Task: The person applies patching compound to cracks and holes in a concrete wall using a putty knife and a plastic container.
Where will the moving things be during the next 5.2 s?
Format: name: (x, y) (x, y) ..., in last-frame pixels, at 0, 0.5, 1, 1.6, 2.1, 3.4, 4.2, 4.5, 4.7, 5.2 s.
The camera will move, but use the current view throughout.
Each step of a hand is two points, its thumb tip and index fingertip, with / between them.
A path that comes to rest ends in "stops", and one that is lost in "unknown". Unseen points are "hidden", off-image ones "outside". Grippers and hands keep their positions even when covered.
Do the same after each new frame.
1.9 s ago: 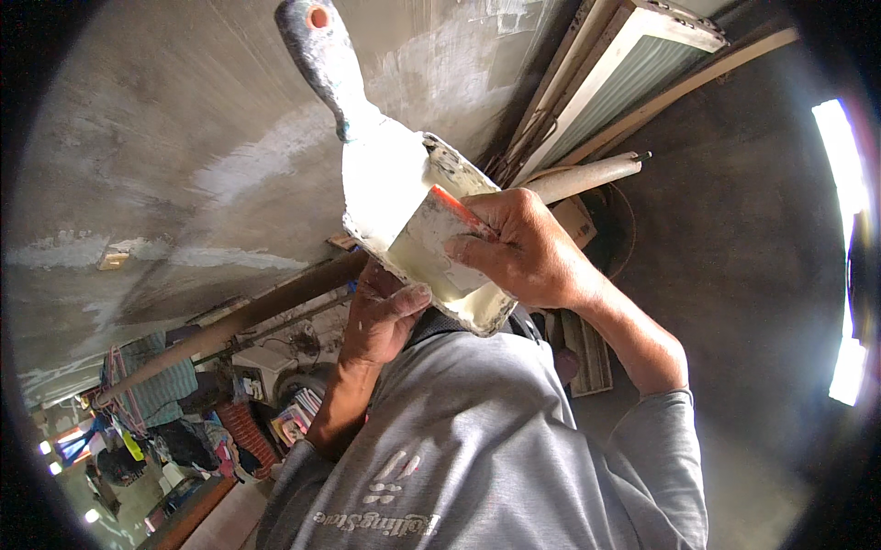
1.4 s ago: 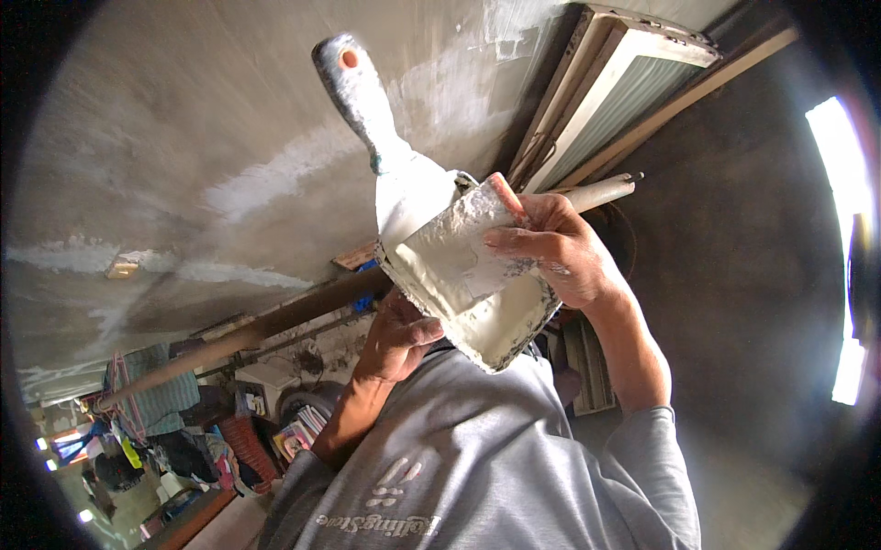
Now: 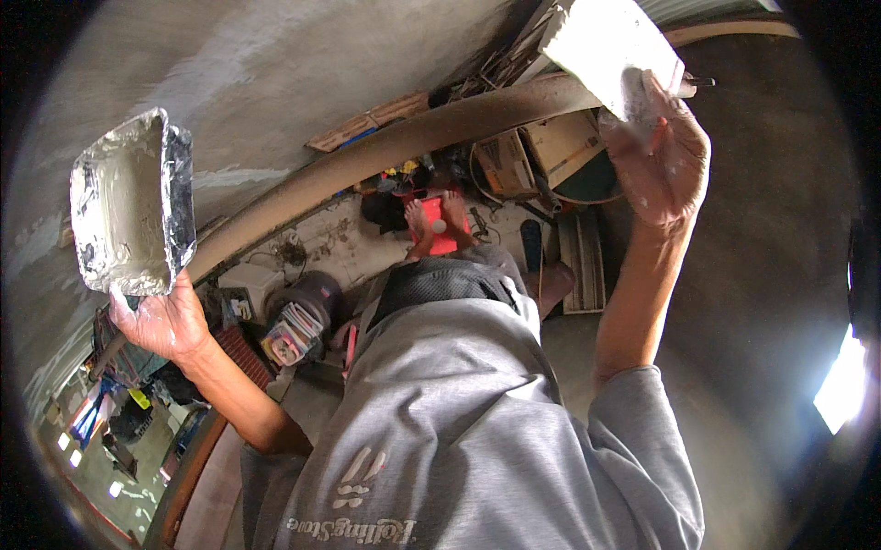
rectangular plastic tub of patching compound: (132, 203) (130, 211) (132, 204) (148, 174) (157, 163) (171, 137) (176, 131) stops
left hand: (114, 306)/(113, 249) (125, 278)/(127, 240) (138, 255)/(142, 227) (148, 230)/(158, 200) (201, 190)/(173, 189) (179, 192)/(179, 166) (180, 185)/(176, 156) (163, 195)/(171, 155) (160, 209)/(168, 166) (179, 193)/(182, 157)
right hand: (672, 93)/(641, 67) outside unknown

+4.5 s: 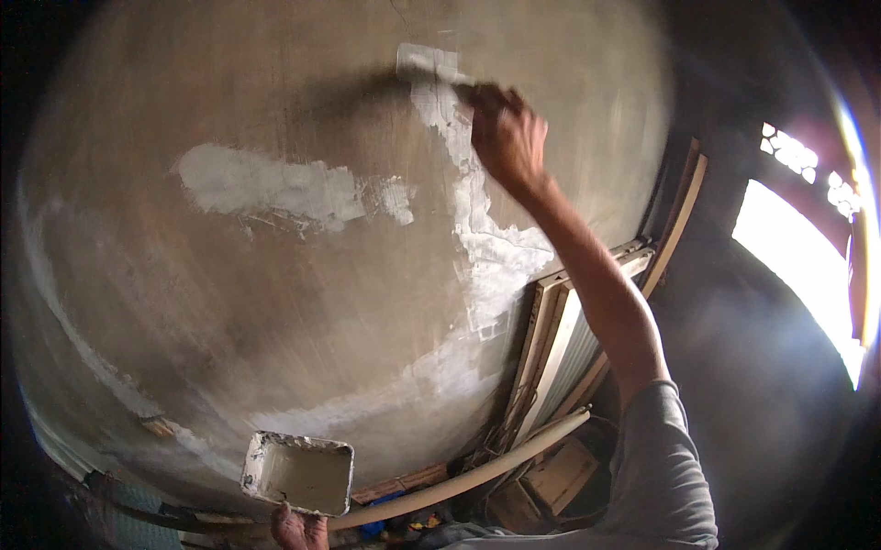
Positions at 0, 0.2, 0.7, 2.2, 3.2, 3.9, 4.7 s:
rectangular plastic tub of patching compound: (297, 473) (297, 475) (297, 476) (350, 469) (373, 460) (391, 470) (429, 494)
flat scraper with orange grip edge: (454, 85) (450, 40) (441, 111) (427, 429) (370, 483) (388, 476) (423, 468)
left hand: (282, 504)/(288, 486) (278, 510)/(290, 492) (296, 509)/(295, 491) (336, 507)/(334, 493) (375, 512)/(370, 487) (387, 514)/(382, 483) (412, 519)/(411, 492)
right hand: (480, 113)/(464, 98) (474, 64)/(450, 52) (475, 131)/(458, 120) (438, 429)/(439, 421) (385, 491)/(371, 482) (409, 483)/(413, 478) (435, 465)/(433, 464)

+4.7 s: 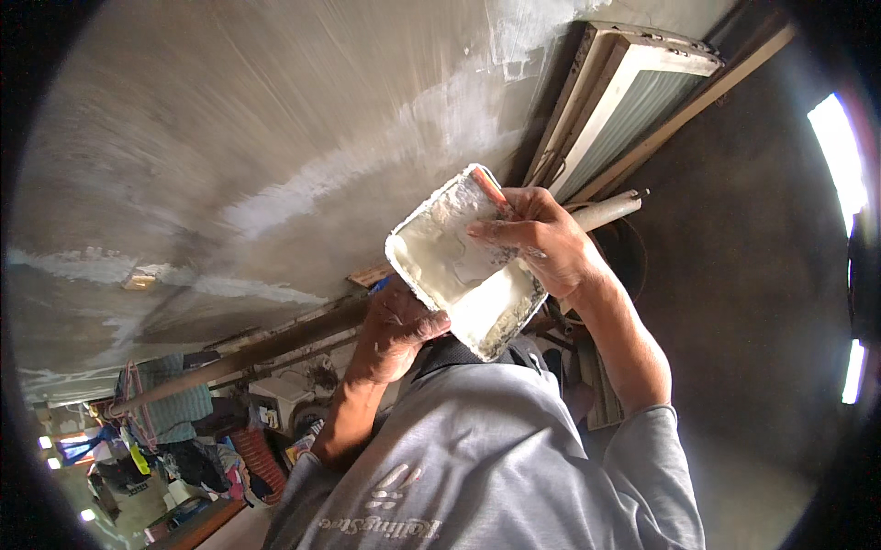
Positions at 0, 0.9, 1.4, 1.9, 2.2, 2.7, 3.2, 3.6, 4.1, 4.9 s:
rectangular plastic tub of patching compound: (465, 275) (386, 246) (354, 260) (353, 259) (346, 257) stops
flat scraper with orange grip edge: (458, 234) outside outside outside hidden outside (553, 14) outside hidden hidden
left hand: (444, 315)/(440, 271) (350, 296)/(352, 261) (327, 311)/(324, 279) (319, 302)/(330, 275) (307, 301)/(320, 275) (306, 306)/(331, 283) (318, 305)/(325, 275) (314, 310)/(319, 280) (312, 307)/(318, 274) (313, 308)/(320, 270)
right hand: (478, 230)/(472, 229) outside outside outside unknown

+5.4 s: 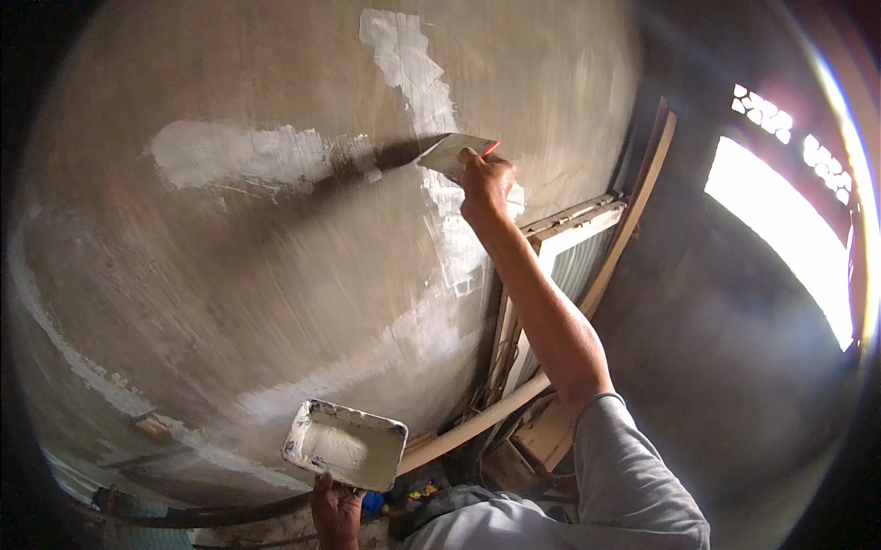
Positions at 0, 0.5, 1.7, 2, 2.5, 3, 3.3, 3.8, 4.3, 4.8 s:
flat scraper with orange grip edge: (454, 154) (408, 50) (414, 111) outside (418, 12) (404, 61) (413, 51) (413, 74) (454, 205) (536, 214)
right hand: (465, 155)/(464, 162) (429, 26)/(431, 41) (438, 119)/(415, 112) (425, 8)/outside (435, 26)/(414, 12) (428, 79)/(410, 76) (449, 64)/(429, 58) (437, 92)/(419, 85) (470, 227)/(459, 212) (535, 224)/(532, 224)

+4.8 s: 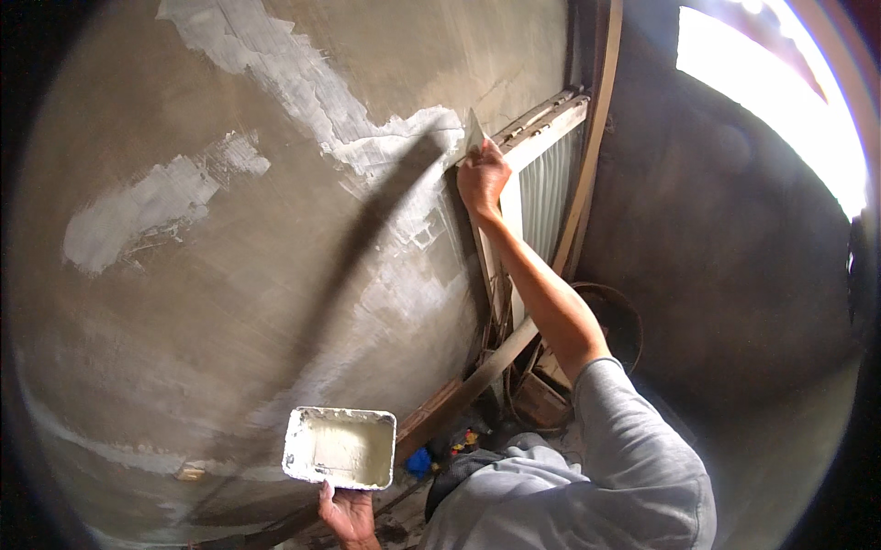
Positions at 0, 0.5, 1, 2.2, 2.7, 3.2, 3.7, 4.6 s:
rectangular plastic tub of patching compound: (340, 447) (338, 447) (344, 441) (356, 437) stops
flat scraper with orange grip edge: (475, 135) (454, 144) (422, 139) (509, 117) (470, 135) (419, 141) (423, 336) (414, 421)
left hand: (323, 485)/(326, 460) (319, 485)/(322, 460) (323, 480)/(327, 457) (337, 477)/(338, 449) (332, 478)/(343, 452) (332, 482)/(341, 454) (334, 482)/(335, 455) (353, 481)/(348, 454)
right hand: (477, 147)/(474, 148) (455, 153)/(452, 160) (425, 152)/(423, 146) (509, 124)/(510, 126) (479, 149)/(482, 150) (426, 151)/(424, 161) (439, 340)/(443, 345) (429, 423)/(426, 413)

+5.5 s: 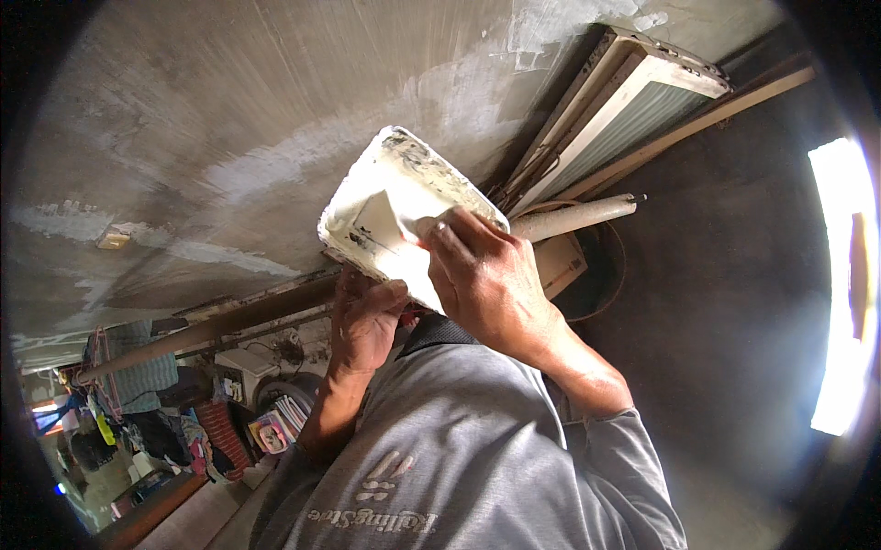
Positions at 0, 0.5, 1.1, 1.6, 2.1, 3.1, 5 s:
rectangular plastic tub of patching compound: (406, 209) (402, 213) (401, 208) (414, 218) (447, 256) (457, 234) (287, 251)
flat scraper with orange grip edge: (410, 227) (410, 242) (438, 248) (444, 247) (478, 219) (481, 225) hidden
left hand: (395, 285)/(386, 245) (389, 281)/(378, 237) (385, 275)/(375, 232) (402, 273)/(391, 228) (416, 291)/(415, 252) (445, 286)/(442, 244) (284, 306)/(295, 269)
right hand: (441, 253)/(433, 238) (449, 273)/(439, 251) (470, 263)/(471, 257) (473, 253)/(472, 238) (513, 212)/(501, 205) (490, 241)/(500, 229) unknown

